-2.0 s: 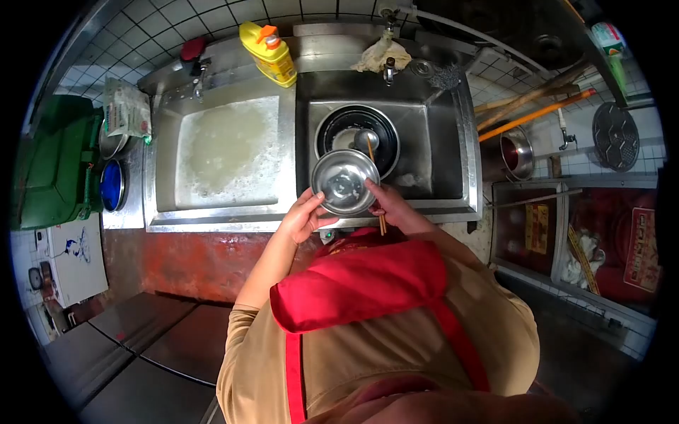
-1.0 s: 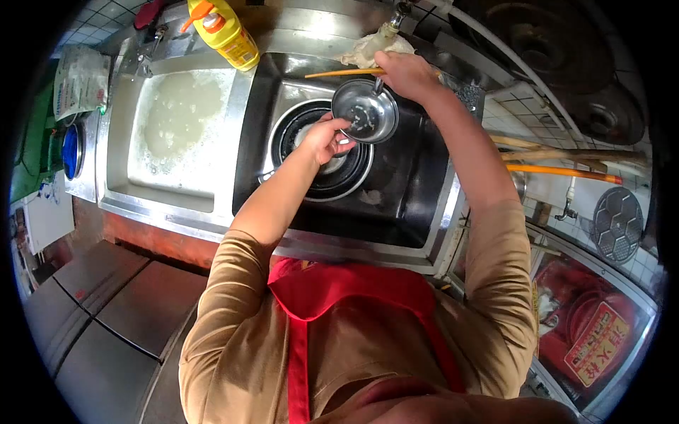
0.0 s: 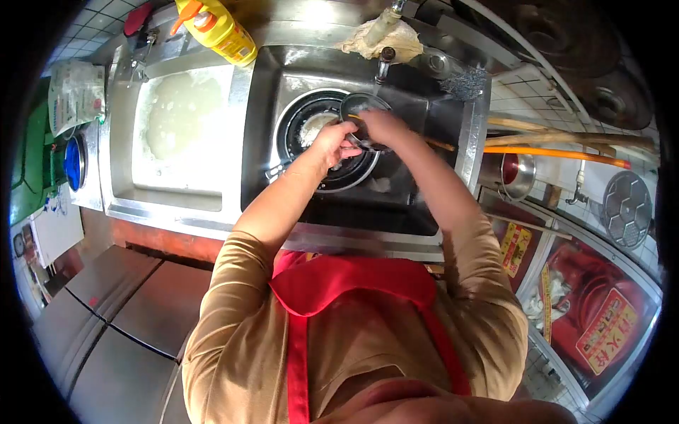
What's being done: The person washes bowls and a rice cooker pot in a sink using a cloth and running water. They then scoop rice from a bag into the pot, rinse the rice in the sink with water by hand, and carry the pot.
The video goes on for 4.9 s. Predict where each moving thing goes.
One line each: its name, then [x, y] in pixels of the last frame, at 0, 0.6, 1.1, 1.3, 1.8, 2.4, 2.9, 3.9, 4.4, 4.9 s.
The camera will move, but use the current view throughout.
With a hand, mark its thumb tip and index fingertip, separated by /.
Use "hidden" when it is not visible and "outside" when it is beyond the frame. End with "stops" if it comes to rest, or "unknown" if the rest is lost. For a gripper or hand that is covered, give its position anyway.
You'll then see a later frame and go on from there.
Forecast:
small steel bowl: [364, 114] [360, 118] [369, 111] [379, 111] [381, 99] [363, 101] [356, 97] [374, 100] [387, 104] [389, 110]
pair of wooden chopsticks: [430, 141] [430, 66] [426, 154] [390, 178] [395, 161] [360, 162] [342, 172] [369, 159] [372, 169] [378, 174]
beige dishcloth: [382, 41] [382, 41] [382, 41] [382, 41] [382, 41] [382, 41] [382, 41] [382, 41] [382, 41] [356, 32]
left hand: [355, 126]/[356, 125] [349, 124]/[351, 126] [353, 127]/[355, 121] [365, 133]/[368, 123] [362, 99]/[350, 100] [346, 119]/[339, 110] [340, 118]/[332, 108] [362, 115]/[353, 116] [362, 87]/[355, 81] [336, 36]/[331, 21]
right hand: [368, 122]/[364, 120] [390, 60]/[388, 55] [401, 90]/[413, 87] [390, 130]/[389, 127] [395, 119]/[393, 115] [370, 117]/[370, 115] [353, 113]/[353, 110] [384, 124]/[395, 113] [391, 127]/[400, 117] [393, 134]/[397, 120]

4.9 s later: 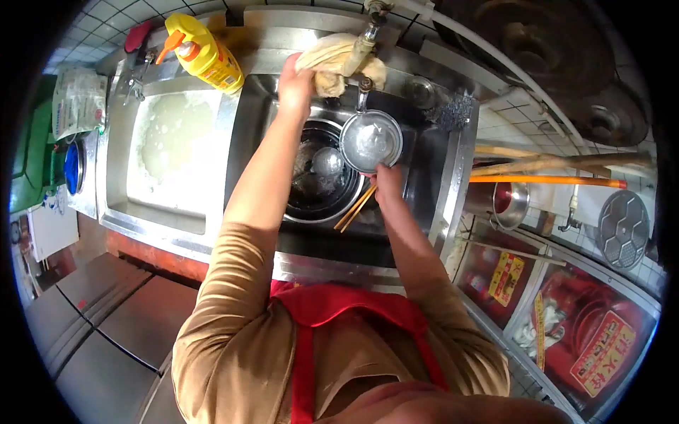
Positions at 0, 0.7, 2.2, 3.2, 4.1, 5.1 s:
small steel bowl: [371, 141] [360, 130] [351, 152] [326, 120] [410, 133] [315, 203]
pair of wooden chopsticks: [359, 206] [346, 193] [374, 206] [353, 185] hidden [435, 294]
beige dishcloth: [335, 61] [361, 146] [349, 147] [303, 92] [318, 73] [305, 117]
left hand: [314, 67]/[310, 51] [356, 152]/[343, 141] [332, 137]/[331, 127] [295, 95]/[287, 79] [315, 68]/[321, 48] [263, 195]/[281, 217]
right hand: [375, 166]/[380, 151] [365, 154]/[380, 142] [367, 166]/[364, 153] [344, 127]/[340, 135] [421, 160]/[441, 145] [334, 277]/[344, 251]

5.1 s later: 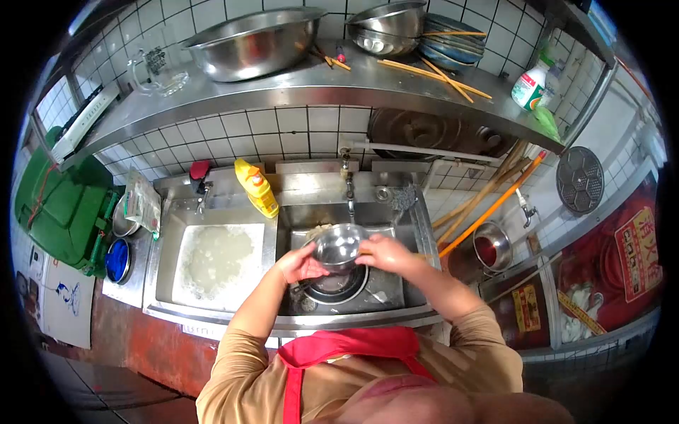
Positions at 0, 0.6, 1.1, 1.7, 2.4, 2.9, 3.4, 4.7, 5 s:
small steel bowl: [341, 247] outside [379, 14] [387, 12] [387, 12] hidden hidden hidden hidden
pair of wooden chopsticks: [416, 255] hidden hidden outside [422, 5] hidden hidden hidden hidden
beige dishcloth: [319, 229] [319, 229] [319, 229] [319, 229] [319, 229] [319, 229] [319, 229] [339, 232] [360, 253]
steel ladle: [325, 273] [325, 273] [325, 273] [325, 273] [325, 273] [326, 271] [334, 275] [340, 275] [340, 267]
large steel basin: [336, 284] [336, 284] [336, 284] [336, 284] [336, 284] [336, 284] [337, 268] [348, 262] [348, 262]
left hand: [313, 244]/[323, 260] [271, 281]/[278, 279] [254, 291]/[260, 288] [257, 297]/[261, 294] [262, 297]/[268, 294] [294, 291]/[292, 289] [313, 285]/[304, 283] [333, 276]/[335, 277] [330, 282]/[331, 281]
right hand: [360, 264]/[361, 252] outside outside/[402, 1] outside outside [360, 241]/[355, 228] [354, 271]/[352, 260] [353, 235]/[352, 231] [364, 255]/[363, 248]

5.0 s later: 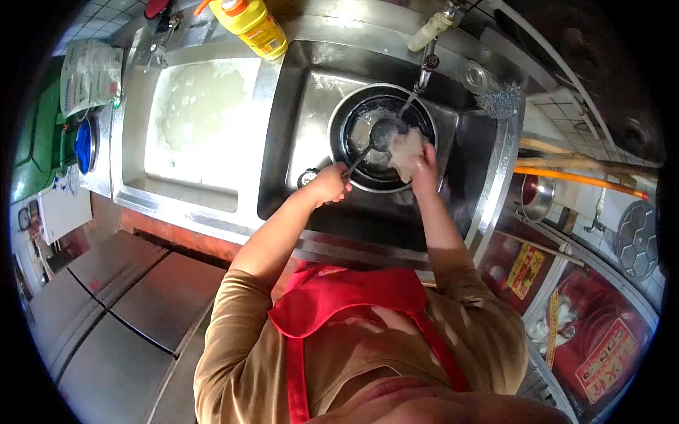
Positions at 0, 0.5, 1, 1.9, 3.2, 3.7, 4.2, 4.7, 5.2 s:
beige dishcloth: [406, 152] [390, 141] [387, 131] [381, 141] [377, 152] [380, 153] [364, 152] [360, 140] [364, 145]
steel ladle: [369, 148] [364, 154] [383, 140] [359, 146] [320, 99] [298, 57] stops
left hand: [347, 183]/[350, 180] [329, 179]/[338, 170] [358, 178]/[362, 176] [343, 177]/[337, 169] [302, 163]/[288, 158] [270, 105]/[267, 88] [335, 148]/[331, 132] [341, 151]/[336, 151] [353, 139]/[337, 132]
right hand: [411, 155]/[414, 142] [391, 132]/[383, 122] [402, 123]/[390, 118] [386, 148]/[392, 133] [387, 152]/[385, 142] [393, 140]/[392, 134] [366, 149]/[364, 143] [358, 170]/[349, 147] [364, 137]/[365, 124]

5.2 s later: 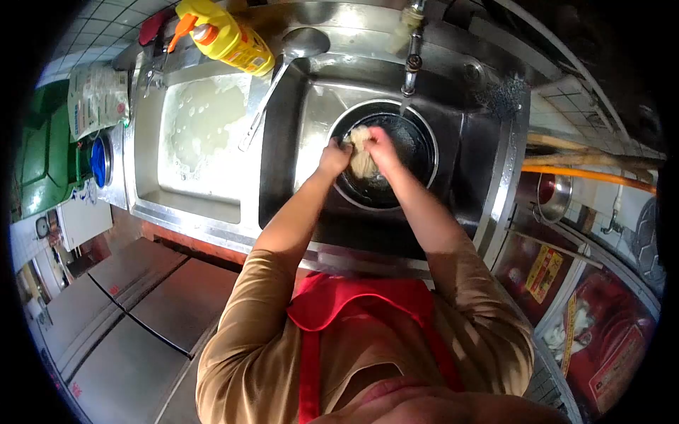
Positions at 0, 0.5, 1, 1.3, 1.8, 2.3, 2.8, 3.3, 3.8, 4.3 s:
beige dishcloth: [362, 153] [382, 144] [400, 187] [404, 208] [375, 169] [381, 154] [397, 145] [370, 174] [390, 138] [370, 172]
black-lined rice cooker pot: [385, 154] [383, 154] [354, 131] [333, 127] [374, 170] [370, 147] [373, 154] [369, 128] stops
left hand: [351, 147]/[335, 140] [356, 153]/[356, 147] [348, 166]/[342, 160] [316, 165]/[313, 160] [343, 166]/[343, 150] [345, 150]/[347, 139] [354, 152]/[355, 142] [355, 145]/[355, 130] [334, 124]/[328, 118] [353, 145]/[351, 135]
right hand: [362, 145]/[363, 131] [381, 163]/[386, 145] [399, 194]/[403, 177] [401, 204]/[403, 184] [356, 125]/[341, 112] [386, 157]/[392, 154] [378, 119]/[389, 82] [370, 165]/[359, 161] [406, 139]/[411, 129] [362, 166]/[352, 165]

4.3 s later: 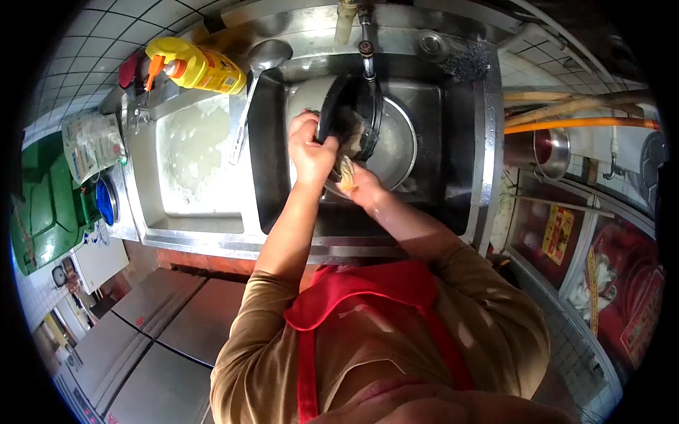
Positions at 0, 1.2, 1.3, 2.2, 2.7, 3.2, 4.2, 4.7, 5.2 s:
beige dishcloth: [348, 159] [325, 151] [342, 148] [333, 181] [365, 187] stops
black-lined rice cooker pot: [342, 124] [337, 130] [341, 134] [313, 128] [301, 119] [348, 114] [360, 127] [358, 120] [349, 116]
steel wool scrubber: [466, 61] [466, 61] [466, 61] [466, 61] [469, 60] [359, 125] [334, 120] [339, 136] [343, 152]
left hand: [326, 137]/[322, 129] [304, 141]/[301, 141] [306, 146]/[304, 143] [309, 147]/[305, 138] [294, 150]/[288, 138] [315, 126]/[313, 117] [324, 127]/[322, 113] [324, 125]/[321, 114] [317, 122]/[315, 112]
right hand: [347, 157]/[337, 158] [337, 174]/[341, 175] [353, 166]/[355, 161] [347, 180]/[352, 177] [455, 77]/[470, 54] [370, 150]/[363, 133] [331, 118]/[333, 113] [327, 144]/[318, 132] [336, 158]/[326, 145]

